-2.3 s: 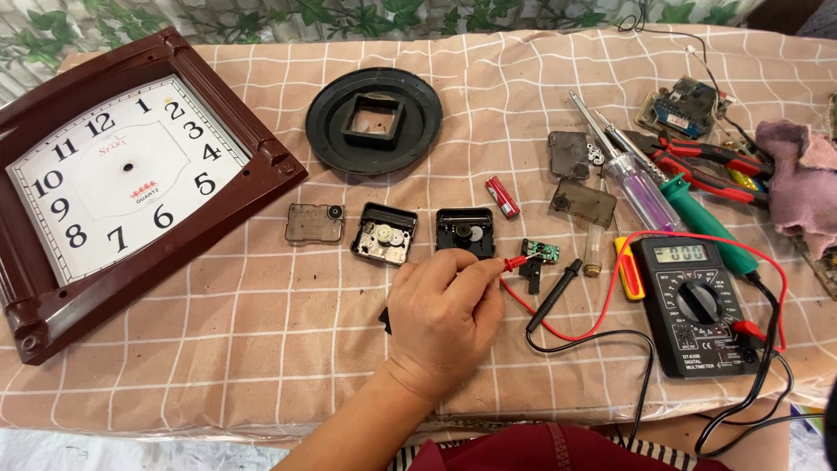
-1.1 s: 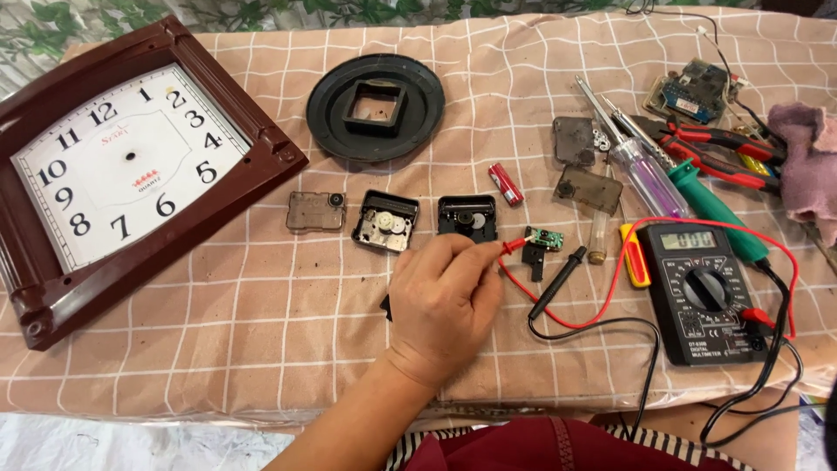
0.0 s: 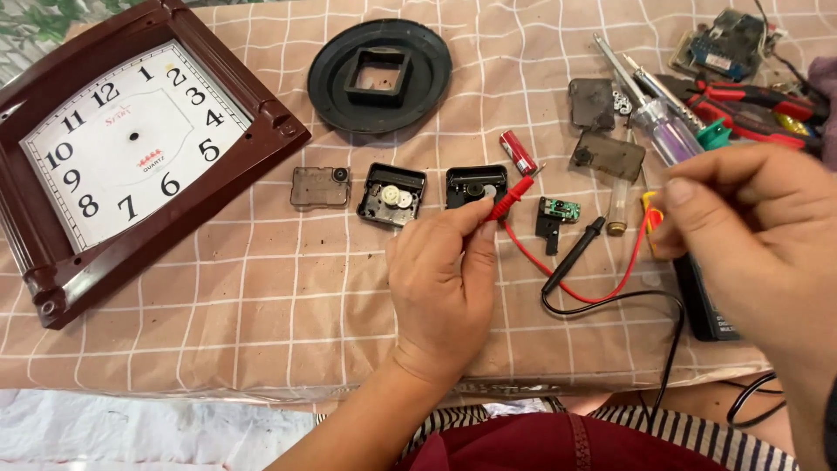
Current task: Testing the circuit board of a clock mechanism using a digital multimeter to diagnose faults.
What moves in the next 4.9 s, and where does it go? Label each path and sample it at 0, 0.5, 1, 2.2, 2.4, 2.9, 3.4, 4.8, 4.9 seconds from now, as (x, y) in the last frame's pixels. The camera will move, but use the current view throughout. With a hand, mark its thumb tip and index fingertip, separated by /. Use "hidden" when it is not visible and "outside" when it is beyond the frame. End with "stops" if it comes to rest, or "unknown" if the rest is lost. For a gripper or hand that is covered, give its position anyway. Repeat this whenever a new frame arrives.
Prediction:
red multimeter probe: (501, 208) (502, 220) (492, 226) (527, 219) (527, 220) (531, 222) (531, 221) (536, 214) (537, 213)
black multimeter probe: (574, 254) (574, 254) (574, 254) (612, 276) (591, 280) (583, 275) (580, 276) stops
left hand: (486, 225)/(492, 205) (486, 241)/(490, 214) (482, 252)/(485, 222) (505, 239)/(521, 216) (507, 237)/(521, 220) (514, 240)/(526, 220) (513, 245)/(525, 221) (513, 237)/(528, 216) (511, 238)/(529, 216)
right hand: (676, 186)/(671, 176) (670, 216)/(656, 204) (635, 232)/(622, 219) (596, 269)/(608, 255) (582, 280)/(588, 265) (570, 270)/(576, 261) (567, 271)/(573, 263) (563, 276)/(571, 264) (562, 275)/(570, 264)

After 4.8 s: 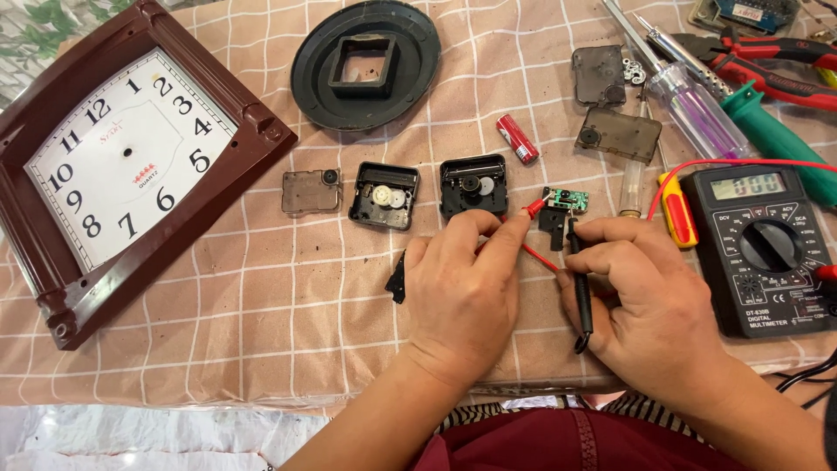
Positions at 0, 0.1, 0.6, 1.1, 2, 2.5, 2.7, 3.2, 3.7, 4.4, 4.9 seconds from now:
red multimeter probe: (531, 211) (533, 210) (530, 213) (531, 212) (524, 219) (524, 222) (522, 223) (516, 216) (512, 211) (533, 259) (572, 184)
black multimeter probe: (581, 280) (581, 281) (579, 282) (579, 280) (601, 279) (588, 282) (586, 282) (593, 282) (591, 290) (586, 288) (582, 286)
left hand: (507, 238)/(523, 214) (506, 239)/(525, 213) (511, 244)/(522, 215) (508, 242)/(523, 214) (501, 243)/(520, 220) (503, 247)/(518, 229) (503, 253)/(517, 230) (485, 244)/(506, 207) (480, 249)/(500, 208) (500, 305)/(511, 286) (386, 263)/(383, 236)
right hand: (566, 275)/(574, 262) (565, 275)/(573, 262) (564, 276)/(573, 263) (563, 276)/(573, 263) (585, 273)/(595, 260) (573, 273)/(583, 262) (570, 275)/(582, 263) (580, 273)/(588, 260) (613, 298)/(572, 279) (550, 260)/(529, 261) (583, 146)/(556, 154)

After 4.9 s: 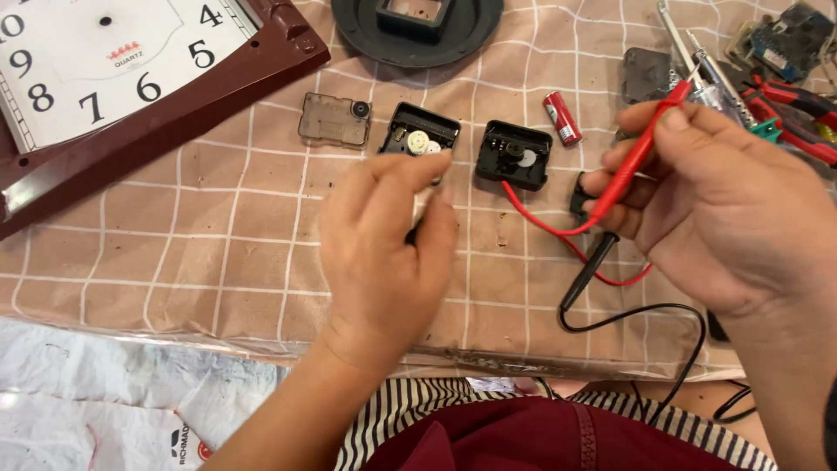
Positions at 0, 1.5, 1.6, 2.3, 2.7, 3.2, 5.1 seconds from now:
red multimeter probe: (636, 157) (737, 226) (751, 225) (760, 228) (731, 231) (681, 230) (647, 276)
black multimeter probe: (588, 270) (588, 270) (588, 270) (588, 270) (599, 264) (613, 255) (619, 279)
black clock mechanism with grey gear: (514, 156) (521, 151) (520, 149) (561, 152) (602, 155) stops
left hand: (441, 194)/(447, 162) (496, 188)/(498, 138) (497, 187)/(499, 130) (604, 196)/(588, 165) (728, 254)/(651, 254) (626, 281)/(602, 265) (560, 219)/(559, 177)
right hand: (660, 119)/(628, 124) (725, 218)/(695, 176) (734, 225)/(705, 177) (735, 244)/(745, 184) (693, 257)/(718, 214) (641, 274)/(644, 246) unknown

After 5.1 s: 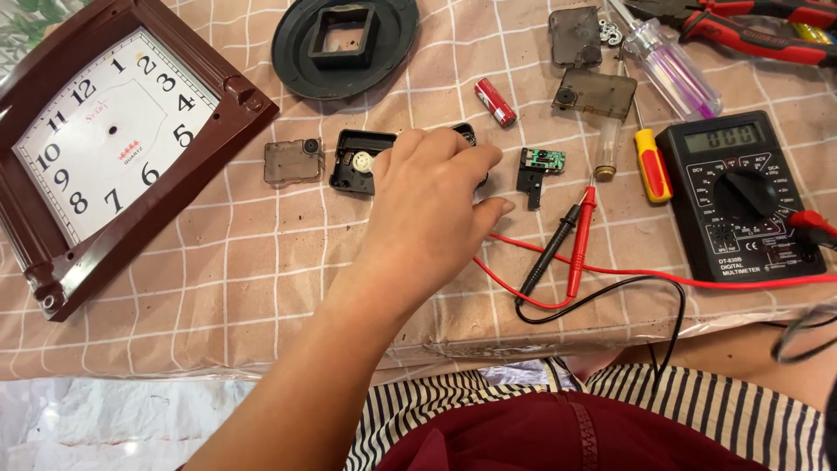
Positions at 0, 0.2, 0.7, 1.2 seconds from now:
left hand: (504, 205)/(496, 165) (507, 204)/(494, 157) (515, 203)/(495, 166) (548, 212)/(525, 151)

